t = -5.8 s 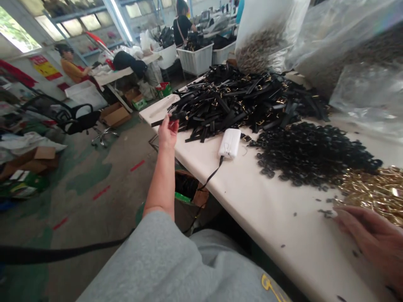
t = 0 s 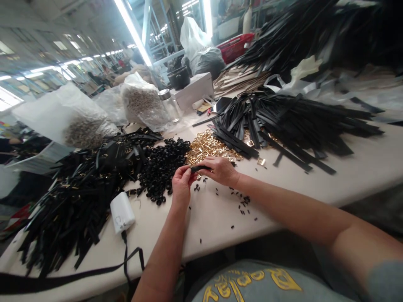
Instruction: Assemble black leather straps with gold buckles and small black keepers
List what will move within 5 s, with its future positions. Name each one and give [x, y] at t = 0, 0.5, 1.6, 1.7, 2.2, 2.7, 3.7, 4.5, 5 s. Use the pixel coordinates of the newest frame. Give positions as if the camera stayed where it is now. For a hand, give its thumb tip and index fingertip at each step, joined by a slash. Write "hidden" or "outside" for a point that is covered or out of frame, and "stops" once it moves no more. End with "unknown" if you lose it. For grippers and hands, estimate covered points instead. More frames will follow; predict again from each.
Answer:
black leather strap: [209, 169] [210, 169] [215, 169] [217, 169] [218, 167] [224, 164] [219, 168] [220, 171] [217, 171]
small black keeper loop: hidden hidden hidden hidden hidden [170, 185] [187, 174] [196, 174] [193, 174]
left hand: [192, 169]/[189, 168] [199, 172]/[199, 169] [193, 170]/[194, 176] [194, 170]/[196, 175] [191, 169]/[192, 173] [169, 184]/[169, 185] [187, 172]/[185, 175] [196, 174]/[192, 173] [195, 173]/[191, 172]
right hand: [198, 171]/[197, 166] [200, 171]/[204, 170] [197, 174]/[196, 169] [197, 175]/[196, 169] [199, 172]/[201, 171] [204, 165]/[206, 167] [198, 171]/[200, 171] [197, 176]/[196, 171] [198, 177]/[197, 171]

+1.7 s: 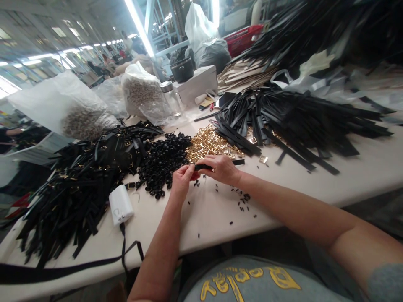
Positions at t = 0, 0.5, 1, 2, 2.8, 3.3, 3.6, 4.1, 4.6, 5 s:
black leather strap: [218, 165] [219, 163] [225, 160] [220, 164] [221, 168] [218, 167] [218, 167] [215, 167] [218, 161] [219, 161]
small black keeper loop: hidden hidden [169, 180] [187, 169] [196, 169] [194, 169] [197, 169] [193, 167] hidden hidden
left hand: [195, 165]/[196, 171] [191, 164]/[192, 168] [168, 179]/[168, 180] [187, 167]/[185, 170] [196, 170]/[192, 168] [195, 169]/[192, 167] [197, 169]/[192, 170] [193, 168]/[189, 166] [198, 172]/[198, 170] [193, 170]/[196, 166]
right hand: [198, 170]/[196, 165] [200, 167]/[201, 167] [204, 161]/[207, 163] [198, 167]/[200, 166] [198, 172]/[197, 166] [199, 172]/[198, 166] [197, 173]/[197, 166] [201, 169]/[201, 167] [205, 161]/[203, 160] [206, 160]/[203, 159]

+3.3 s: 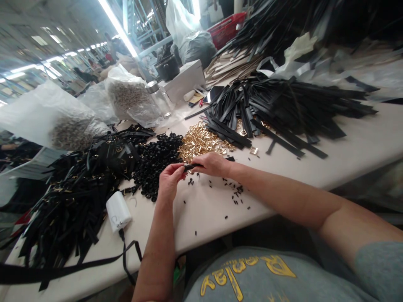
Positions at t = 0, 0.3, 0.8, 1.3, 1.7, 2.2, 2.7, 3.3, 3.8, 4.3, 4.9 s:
left hand: [187, 167]/[184, 166] [189, 168]/[185, 169] [185, 167]/[181, 166] [192, 170]/[191, 168] [187, 169]/[190, 165] [193, 170]/[193, 169] [183, 167]/[186, 163] [187, 162]/[183, 160] [188, 163]/[187, 162] [188, 163]/[185, 165] [187, 163]/[183, 161]
right hand: [192, 170]/[191, 165] [190, 171]/[190, 164] [194, 167]/[193, 165] [197, 158]/[195, 158] [198, 158]/[195, 157] [198, 158]/[195, 158] [197, 158]/[196, 159] [187, 165]/[190, 165] [189, 164]/[191, 165] [191, 164]/[192, 165] [193, 162]/[193, 165]

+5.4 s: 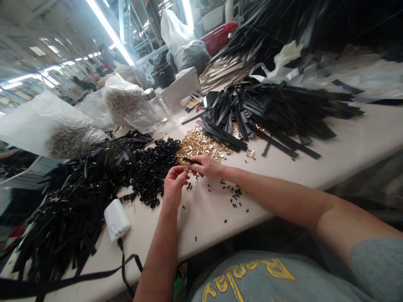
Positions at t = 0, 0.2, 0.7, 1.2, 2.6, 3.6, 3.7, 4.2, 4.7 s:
black leather strap: [204, 165] [204, 166] [206, 173] [206, 170] [206, 183] [209, 177] stops

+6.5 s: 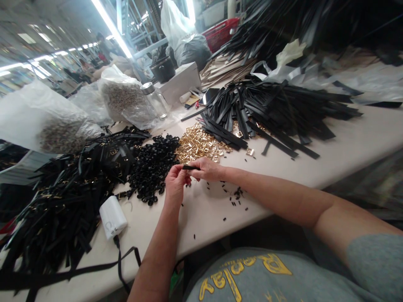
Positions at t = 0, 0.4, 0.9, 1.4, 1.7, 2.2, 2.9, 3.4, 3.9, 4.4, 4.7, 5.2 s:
left hand: [188, 167]/[185, 169] [186, 167]/[183, 169] [182, 169]/[182, 168] [186, 167]/[184, 165] [186, 168]/[185, 165] [181, 165]/[178, 165] [185, 168]/[184, 163] [184, 164]/[188, 165] [180, 166]/[179, 167] [183, 166]/[181, 162] [184, 167]/[183, 163] [185, 168]/[184, 164]
right hand: [191, 174]/[191, 179] [190, 174]/[190, 179] [190, 173]/[189, 177] [188, 169]/[190, 172] [190, 169]/[191, 172] [191, 174]/[189, 179] [192, 169]/[192, 174] [190, 167]/[192, 166] [191, 172]/[191, 169] [189, 168]/[190, 172] [192, 171]/[190, 173] [186, 172]/[189, 177]

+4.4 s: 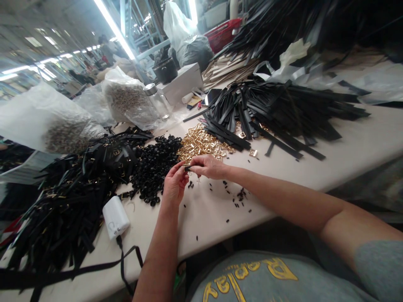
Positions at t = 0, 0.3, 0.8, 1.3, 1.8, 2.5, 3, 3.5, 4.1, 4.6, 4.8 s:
black leather strap: [208, 170] [209, 172] [208, 173] [209, 177] [210, 179] [211, 180] [211, 180] [212, 181] [213, 185] [209, 180] [210, 177]
right hand: [191, 169]/[192, 173] [194, 172]/[193, 174] [189, 173]/[192, 177] [189, 171]/[192, 178] [190, 171]/[193, 178] [188, 172]/[192, 178] [187, 172]/[192, 178] [186, 171]/[191, 180] [186, 173]/[191, 182] [189, 176]/[191, 178] [192, 175]/[193, 178]

